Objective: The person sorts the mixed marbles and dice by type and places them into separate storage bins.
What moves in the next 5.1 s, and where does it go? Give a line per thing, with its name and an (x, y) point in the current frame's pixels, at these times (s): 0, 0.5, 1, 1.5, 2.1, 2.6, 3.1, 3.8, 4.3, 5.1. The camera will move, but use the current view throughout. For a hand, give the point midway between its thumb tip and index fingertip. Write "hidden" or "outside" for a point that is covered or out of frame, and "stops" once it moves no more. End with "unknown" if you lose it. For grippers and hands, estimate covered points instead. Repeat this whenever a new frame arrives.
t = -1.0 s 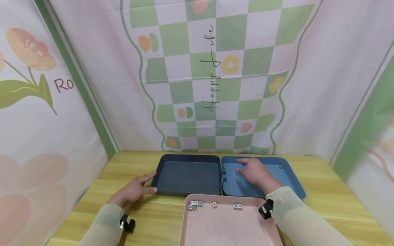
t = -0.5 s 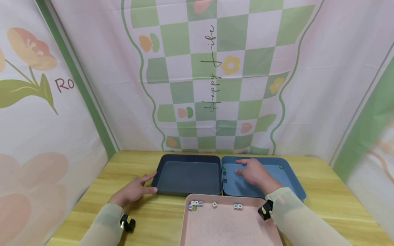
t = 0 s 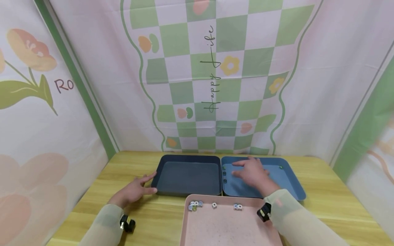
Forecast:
yellow-green glass marble: (195, 209) (195, 209) (195, 209) (195, 209) (195, 209) (196, 210) (194, 215) (189, 216) hidden hidden
right hand: (241, 169) (227, 176) (212, 196) (205, 211) (203, 214) (204, 215) (204, 216) (200, 219) (196, 222) (195, 221)

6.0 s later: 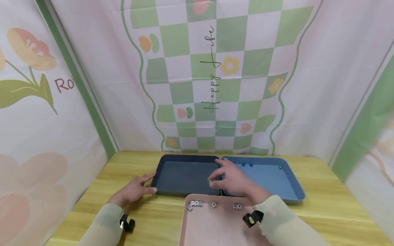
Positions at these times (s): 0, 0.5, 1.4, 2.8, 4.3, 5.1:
yellow-green glass marble: (210, 181) (234, 166) (245, 171) (224, 171) stops
right hand: (217, 183) (239, 167) (253, 171) (255, 165) (240, 201) (245, 210)

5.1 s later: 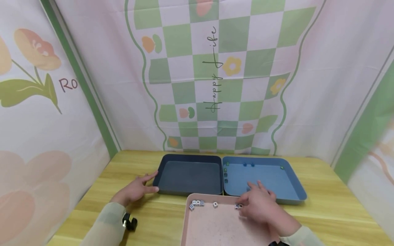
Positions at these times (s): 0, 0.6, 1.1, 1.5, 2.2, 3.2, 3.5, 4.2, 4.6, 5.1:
white die: (241, 206) (240, 209) (240, 209) (240, 210) (239, 209) (236, 194) (233, 182) (218, 169) (215, 166) (211, 175)
right hand: (246, 210) (250, 212) (249, 214) (248, 213) (246, 212) (243, 197) (239, 184) (226, 169) (222, 166) (223, 157)

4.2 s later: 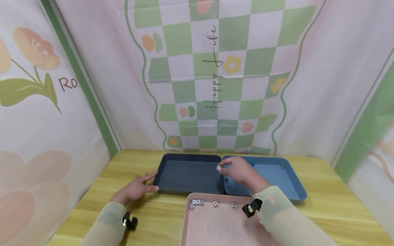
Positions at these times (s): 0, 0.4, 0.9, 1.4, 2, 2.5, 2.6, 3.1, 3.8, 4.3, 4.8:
white die: (219, 168) (215, 165) (212, 174) stops
right hand: (226, 169) (223, 166) (223, 156) (226, 156) (231, 157) (235, 162) (236, 163) (238, 170) (239, 182) (240, 192) (240, 198)

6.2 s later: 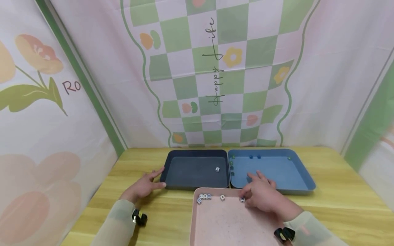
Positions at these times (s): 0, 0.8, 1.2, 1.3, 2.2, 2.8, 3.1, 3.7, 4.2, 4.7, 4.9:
white die: (243, 200) (243, 202) (243, 202) (243, 202) (237, 190) (226, 178) (220, 167) (213, 160) (213, 172) stops
right hand: (250, 202) (251, 204) (250, 204) (251, 204) (244, 192) (233, 178) (228, 167) (221, 160) (221, 156) stops

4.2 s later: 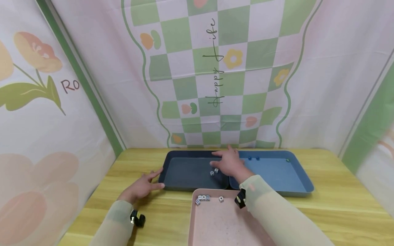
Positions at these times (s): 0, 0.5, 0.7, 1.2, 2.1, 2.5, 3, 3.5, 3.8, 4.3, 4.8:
right hand: (220, 157) (221, 157) (222, 158) (222, 165) (224, 191) (227, 197) (229, 202) (230, 204) stops

